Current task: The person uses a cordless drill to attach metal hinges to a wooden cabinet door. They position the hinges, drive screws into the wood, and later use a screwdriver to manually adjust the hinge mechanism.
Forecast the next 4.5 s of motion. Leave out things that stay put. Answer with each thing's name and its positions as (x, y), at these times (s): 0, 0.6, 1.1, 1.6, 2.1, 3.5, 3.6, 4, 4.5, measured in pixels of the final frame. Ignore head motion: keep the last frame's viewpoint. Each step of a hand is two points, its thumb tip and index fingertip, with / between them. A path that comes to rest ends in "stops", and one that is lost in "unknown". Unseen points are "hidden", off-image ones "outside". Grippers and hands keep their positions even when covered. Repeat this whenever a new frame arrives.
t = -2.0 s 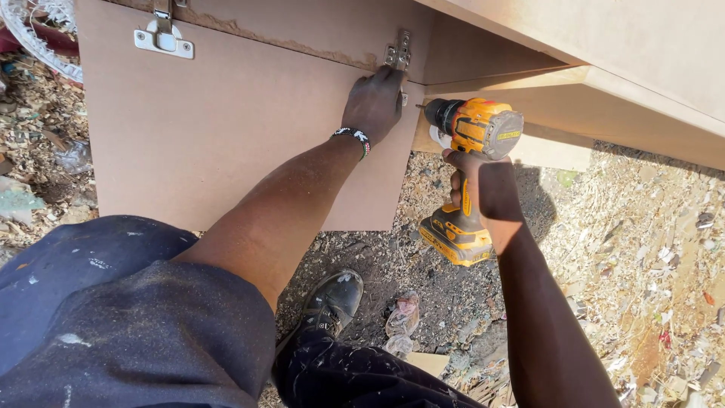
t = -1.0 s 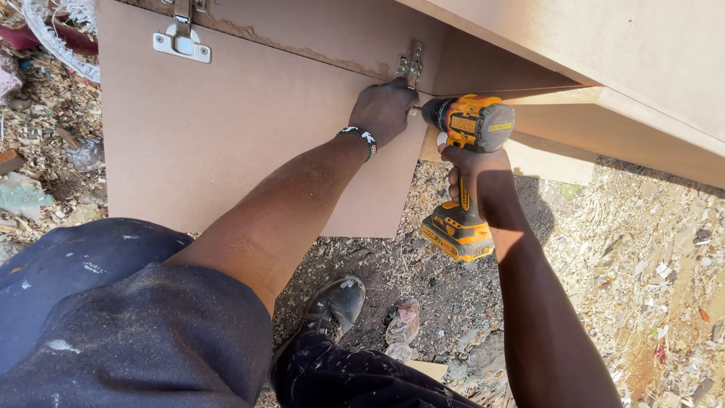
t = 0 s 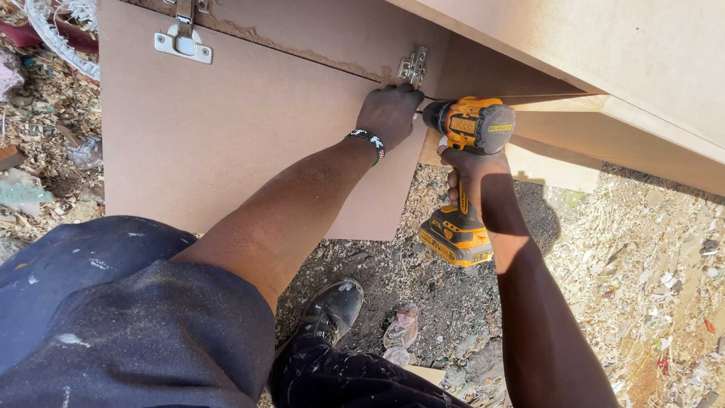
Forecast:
yellow and black cordless drill: (467, 170) (467, 170) (468, 173) (479, 177) (517, 210) (508, 218) (487, 207) (346, 144) (279, 90)
left hand: (404, 116)/(414, 106) (403, 114)/(414, 107) (405, 117)/(414, 110) (407, 111)/(413, 110) (414, 112)/(425, 105) (432, 126)/(434, 124) (408, 127)/(400, 120) (187, 32)/(190, 39) (175, 22)/(158, 22)
right hand: (439, 151)/(444, 166) (440, 154)/(447, 167) (440, 158)/(447, 171) (447, 160)/(454, 171) (490, 197)/(501, 200) (471, 198)/(481, 233) (453, 190)/(460, 219) (315, 150)/(338, 175) (247, 89)/(260, 115)

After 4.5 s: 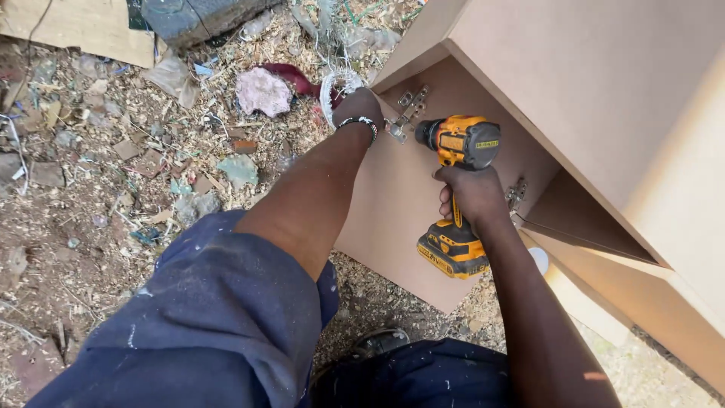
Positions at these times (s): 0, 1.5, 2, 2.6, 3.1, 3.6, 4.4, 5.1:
yellow and black cordless drill: (459, 184) (460, 184) (459, 184) (454, 182) (459, 180) (436, 168) stops
left hand: (375, 108)/(360, 102) (378, 116)/(363, 103) (378, 112)/(368, 95) (402, 140)/(405, 131) (394, 124)/(393, 123) (350, 100)/(351, 97) (383, 118)/(360, 104) (379, 125)/(358, 104)
right hand: (436, 175)/(438, 193) (442, 180)/(443, 186) (440, 180)/(443, 187) (433, 178)/(440, 190) (437, 172)/(443, 185) (410, 160)/(418, 162) (413, 163)/(422, 170) (413, 160)/(421, 164)

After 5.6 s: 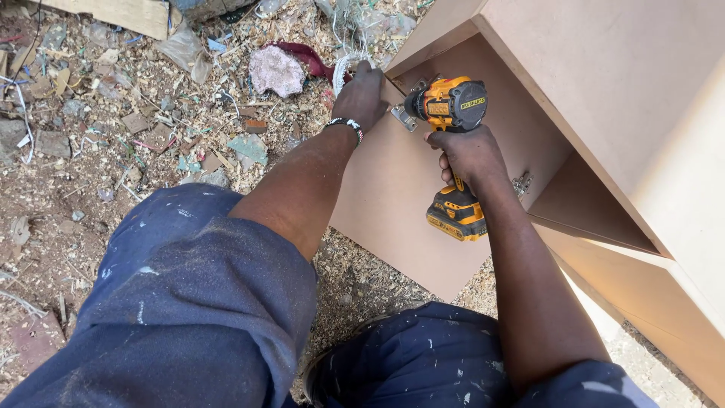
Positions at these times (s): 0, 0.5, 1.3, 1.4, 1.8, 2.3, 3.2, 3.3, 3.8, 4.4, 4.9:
yellow and black cordless drill: (453, 145) (468, 151) (531, 236) (546, 277) (556, 368) (556, 339) (468, 237) (464, 229) (482, 232) stops
metal cabinet hinge: (406, 109) (406, 109) (406, 109) (406, 109) (406, 109) (406, 109) (406, 109) (406, 109) (406, 109) (404, 151) (455, 170)
left hand: (382, 103)/(377, 87) (389, 106)/(389, 97) (431, 152)/(427, 147) (452, 188)/(448, 186) (524, 255)/(522, 251) (508, 237)/(509, 238) (417, 147)/(428, 142) (414, 142)/(423, 134) (437, 146)/(446, 139) (401, 148)/(406, 156) (449, 191)/(450, 171)
right hand: (429, 139)/(434, 146) (437, 144)/(445, 149) (476, 229)/(487, 251) (497, 270)/(504, 289) (517, 344)/(507, 358) (517, 337)/(525, 321) (423, 239)/(451, 220) (422, 234)/(448, 214) (437, 170)/(438, 167) (459, 184)/(458, 170) (457, 174)/(473, 158)

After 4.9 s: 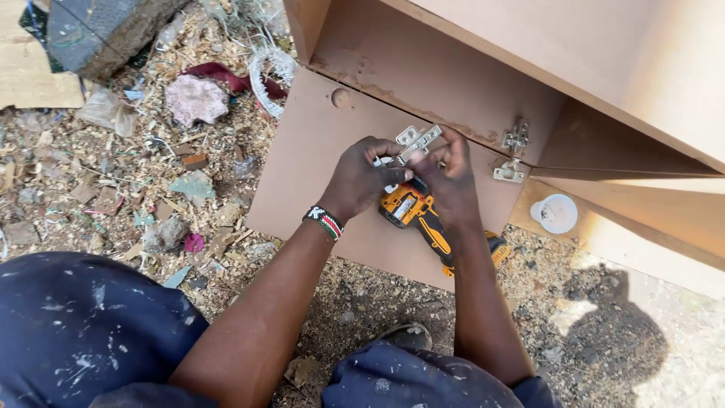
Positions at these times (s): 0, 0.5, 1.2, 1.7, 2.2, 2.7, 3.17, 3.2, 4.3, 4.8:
metal cabinet hinge: (410, 150) (430, 164) (446, 174) (465, 174) (465, 170) stops
long metal screw: hidden hidden hidden (503, 194) (510, 191) (520, 191) (514, 177) stops
left hand: (416, 174)/(412, 151) (439, 172)/(428, 177) (422, 180)/(441, 170) (448, 158)/(452, 175) (446, 162)/(450, 177) (450, 161)/(461, 170) (447, 154)/(460, 161) (447, 153)/(461, 161) (447, 157)/(466, 170) (447, 159)/(465, 173)
right hand: (414, 153)/(435, 128) (450, 155)/(446, 150) (520, 170)/(507, 162) (484, 182)/(478, 173) (490, 182)/(485, 172) (494, 180)/(494, 172) (496, 171)/(486, 159) (498, 171)/(486, 160) (484, 176)/(482, 171) (487, 173)/(483, 174)

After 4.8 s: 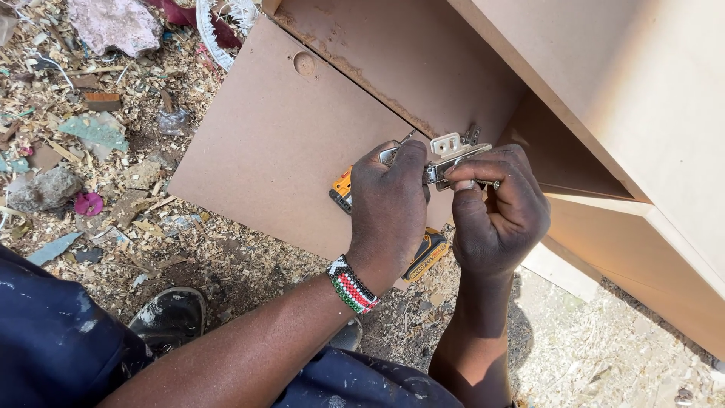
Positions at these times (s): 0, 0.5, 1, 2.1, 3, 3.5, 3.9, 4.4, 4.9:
metal cabinet hinge: (443, 162) (439, 156) (430, 154) (356, 129) (339, 5) stops
metal cabinet hinge: (471, 134) (471, 134) (471, 134) (471, 134) (471, 134) (471, 134) (471, 134) (446, 179) (447, 170)
long metal screw: (484, 181) (481, 175) (469, 172) hidden hidden hidden hidden hidden hidden
left hand: (417, 152)/(432, 169) (414, 146)/(429, 166) (406, 149)/(417, 162) (345, 125)/(356, 135) (340, 48)/(334, 34) (403, 163)/(406, 158) (405, 155)/(406, 160) (410, 162)/(407, 161) (401, 147)/(412, 170)
right hand: (460, 171)/(454, 172) (457, 164)/(451, 168) (445, 162)/(437, 165) (410, 161)/(416, 146) (390, 166)/(387, 151) (405, 173)/(404, 165) (470, 163)/(472, 167) (411, 182)/(410, 190) (407, 154)/(405, 154)

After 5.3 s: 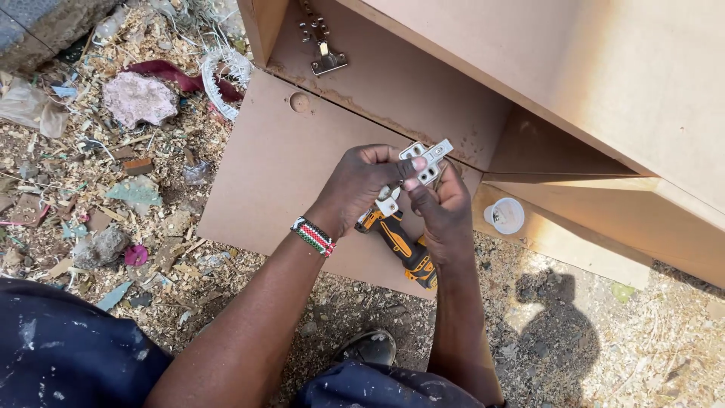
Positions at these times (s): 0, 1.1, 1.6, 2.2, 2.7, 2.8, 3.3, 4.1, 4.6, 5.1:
metal cabinet hinge: (412, 173) (427, 171) (416, 164) (426, 167) (433, 171) (433, 170) (433, 169) (432, 168) (439, 170) (443, 169)
long metal screw: hidden hidden hidden (480, 194) (485, 196) (486, 195) (484, 192) (484, 194) (499, 194) (482, 192)
left hand: (420, 157)/(413, 172) (409, 168)/(427, 170) (400, 160)/(423, 152) (406, 167)/(433, 155) (414, 171)/(441, 161) (412, 174)/(440, 164) (411, 173)/(442, 170) (420, 176)/(440, 176) (419, 175)/(445, 170) (420, 170)/(446, 161)
right hand: (409, 178)/(416, 158) (467, 197)/(449, 180) (449, 206)/(430, 200) (459, 185)/(450, 169) (464, 189)/(456, 183) (466, 187)/(458, 182) (463, 182)/(454, 181) (462, 182)/(452, 184) (477, 182)/(465, 184) (465, 191)/(474, 183)

